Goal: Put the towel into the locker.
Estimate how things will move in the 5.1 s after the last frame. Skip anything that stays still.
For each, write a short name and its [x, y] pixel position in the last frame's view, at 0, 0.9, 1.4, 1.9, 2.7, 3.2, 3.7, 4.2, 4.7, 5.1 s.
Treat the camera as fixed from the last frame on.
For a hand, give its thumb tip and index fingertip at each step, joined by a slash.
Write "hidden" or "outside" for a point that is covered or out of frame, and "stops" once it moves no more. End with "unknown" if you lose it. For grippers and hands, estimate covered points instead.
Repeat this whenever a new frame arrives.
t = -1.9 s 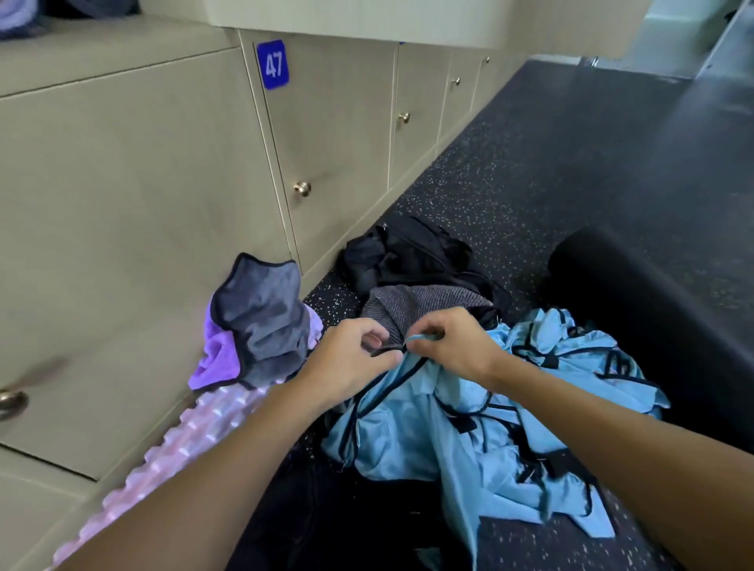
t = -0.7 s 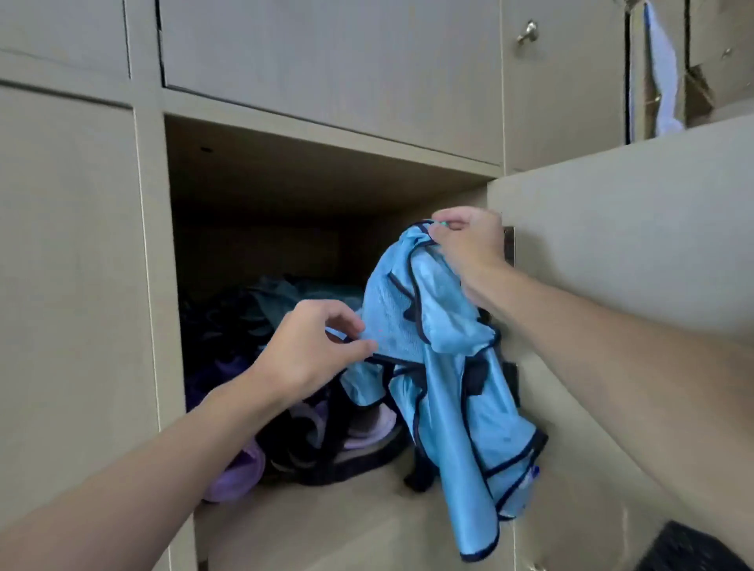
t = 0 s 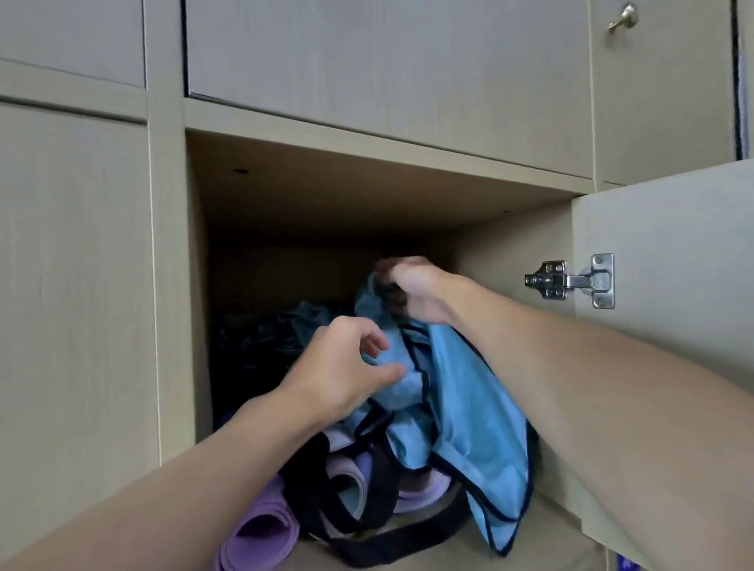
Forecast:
light blue towel with black trim: [454, 394] [409, 366] stops
left hand: [409, 365]/[393, 349] [439, 472]/[427, 466] outside unknown
right hand: [381, 280]/[373, 270] [449, 413]/[437, 408] outside unknown

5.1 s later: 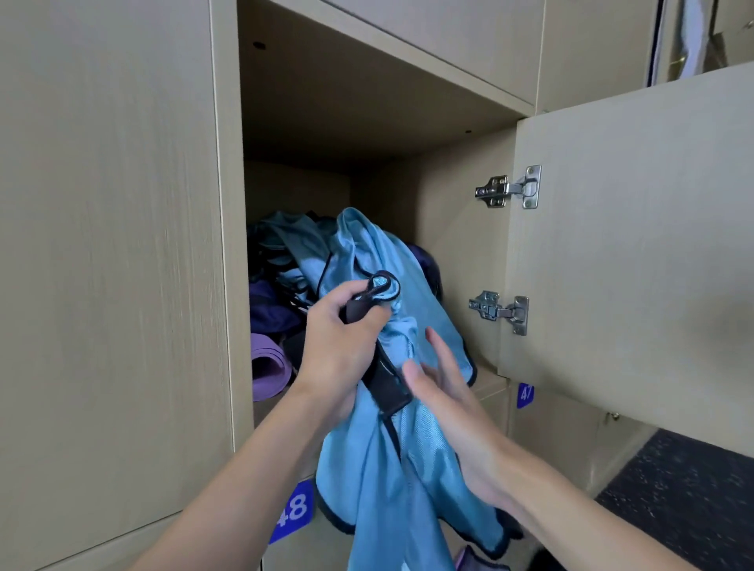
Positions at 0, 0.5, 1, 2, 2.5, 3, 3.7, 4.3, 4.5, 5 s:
light blue towel with black trim: [395, 447] [390, 423] [337, 293] [276, 289] stops
light blue towel with black trim: outside outside outside outside outside outside outside [484, 437] [467, 426] [423, 398]
left hand: [387, 308]/[390, 292] [382, 288]/[386, 273] [331, 215]/[310, 182] outside/[594, 540] outside outside [560, 477]/[577, 477] [459, 343]/[465, 341] [428, 296]/[448, 310] [411, 308]/[384, 276]
right hand: [400, 364]/[419, 315] [387, 328]/[394, 282] [305, 191]/[308, 158] outside outside outside [581, 534]/[584, 473] [456, 326]/[468, 297] [434, 333]/[441, 308] [393, 425]/[432, 356]

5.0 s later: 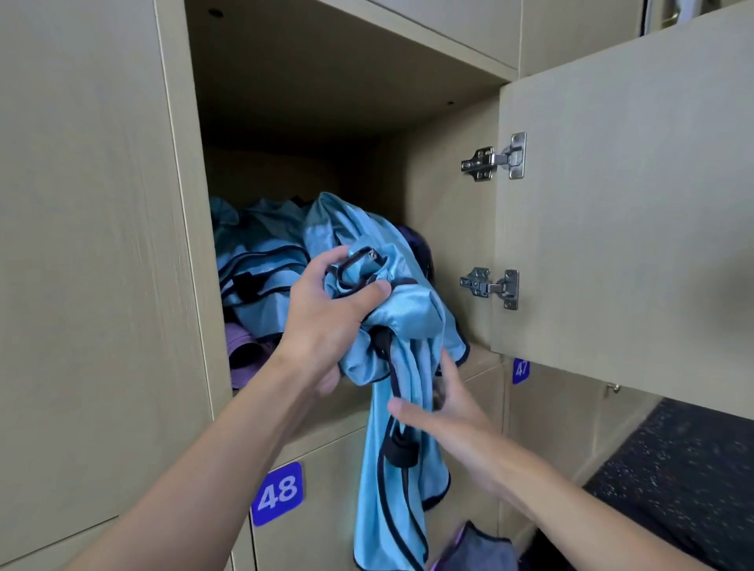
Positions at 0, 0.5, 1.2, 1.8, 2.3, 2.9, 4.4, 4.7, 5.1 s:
light blue towel with black trim: [401, 371] [396, 365] [373, 336] [334, 187] [280, 239] [249, 230] stops
left hand: [390, 283]/[363, 253] [369, 302]/[358, 266] [355, 275]/[364, 256] [337, 226]/[307, 172] [338, 285]/[314, 245] [475, 432]/[460, 441] outside [594, 536]/outside [538, 471]/[554, 496]
right hand: [377, 402]/[418, 333] [413, 322]/[423, 303] [384, 302]/[377, 273] [358, 156]/[362, 143] [316, 249]/[319, 220] [476, 418]/[462, 407] outside [639, 546]/[643, 529] [564, 534]/[561, 542]

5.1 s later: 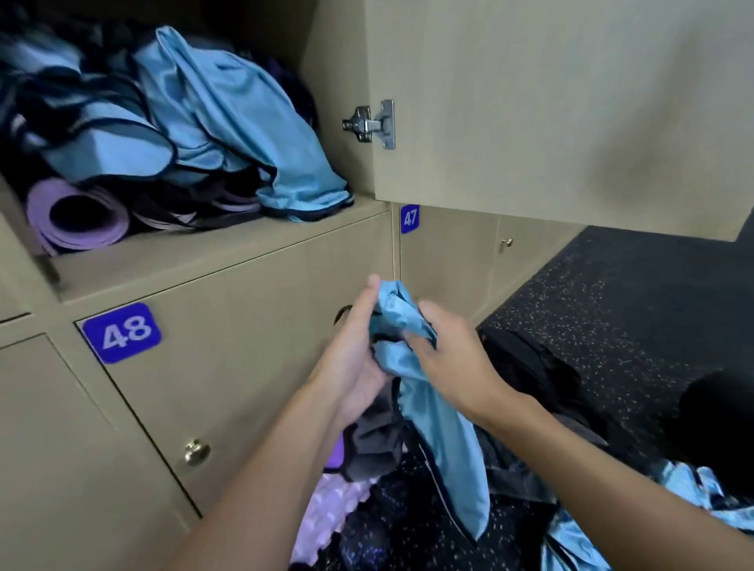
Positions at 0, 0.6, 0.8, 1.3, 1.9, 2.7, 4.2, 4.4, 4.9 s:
light blue towel with black trim: [430, 389] [369, 377] [386, 365] [361, 311] [328, 185] [273, 149] [265, 132] stops
left hand: [384, 282]/[407, 306] [322, 288]/[351, 272] [341, 298]/[352, 303] [355, 268]/[350, 239] [276, 174]/[265, 164] [245, 234]/[228, 233] [511, 438]/[498, 436] [573, 527]/[554, 511] [565, 525]/[567, 517]
right hand: [408, 331]/[403, 335] [386, 356]/[381, 348] [389, 322]/[387, 283] [369, 273]/[377, 225] [335, 175]/[342, 136] [157, 6]/outside [545, 458]/[550, 434] [601, 533]/[612, 496] [607, 538]/[620, 502]

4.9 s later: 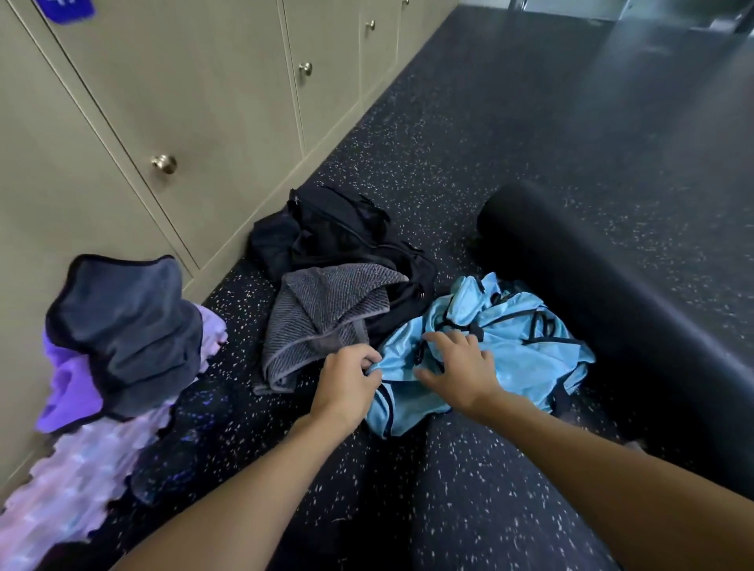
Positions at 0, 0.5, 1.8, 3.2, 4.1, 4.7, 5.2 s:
light blue towel with black trim: [406, 383] [303, 385] outside hidden hidden hidden hidden
left hand: [377, 367]/[380, 358] [275, 297]/[294, 292] outside outside outside outside [351, 288]/[350, 294]
right hand: [413, 363]/[425, 327] [321, 336]/[337, 341] [42, 224]/outside unknown

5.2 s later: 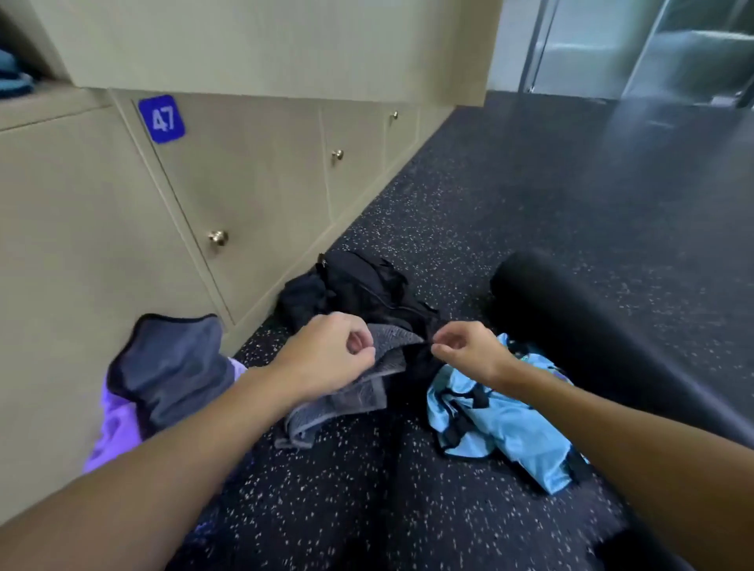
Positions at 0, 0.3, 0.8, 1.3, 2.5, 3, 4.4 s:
light blue towel with black trim: [507, 418] [507, 418] [522, 390] [487, 411] outside outside outside
left hand: [374, 350]/[373, 356] [458, 392]/[453, 390] [435, 399]/[430, 376] [406, 415]/[412, 405] [207, 257]/[202, 244] [75, 201]/[81, 201] [6, 151]/outside
right hand: [433, 351]/[432, 349] [463, 395]/[478, 345] [445, 420]/[435, 418] [478, 471]/[457, 406] [210, 306]/[209, 246] [105, 192]/[117, 195] outside

